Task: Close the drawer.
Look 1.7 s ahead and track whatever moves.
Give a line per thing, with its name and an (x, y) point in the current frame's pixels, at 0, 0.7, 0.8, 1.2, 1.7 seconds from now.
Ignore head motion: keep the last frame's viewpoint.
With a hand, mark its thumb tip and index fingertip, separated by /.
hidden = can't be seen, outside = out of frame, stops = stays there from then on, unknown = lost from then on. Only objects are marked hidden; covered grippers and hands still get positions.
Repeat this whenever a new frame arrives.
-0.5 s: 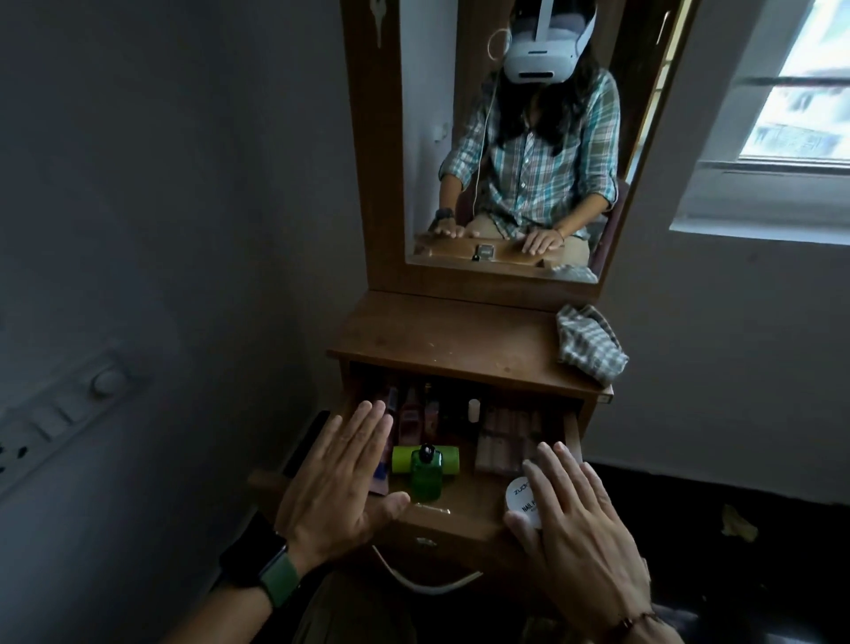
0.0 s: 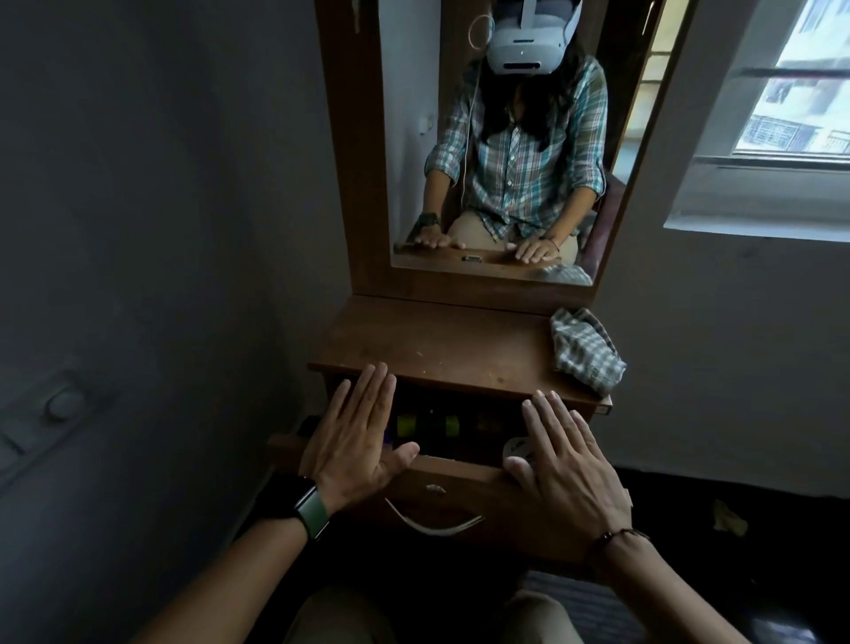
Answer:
wooden drawer with curved handle: (436, 494) (445, 432) (446, 425) (448, 410) hidden
left hand: (418, 437)/(388, 364) (409, 433)/(412, 366) (399, 435)/(408, 375) (403, 387)/(412, 365) (436, 406)/(417, 366)
right hand: (512, 436)/(538, 422) (502, 456)/(514, 392) (500, 448)/(510, 393) (500, 398)/(513, 375) (512, 340)/(501, 344)

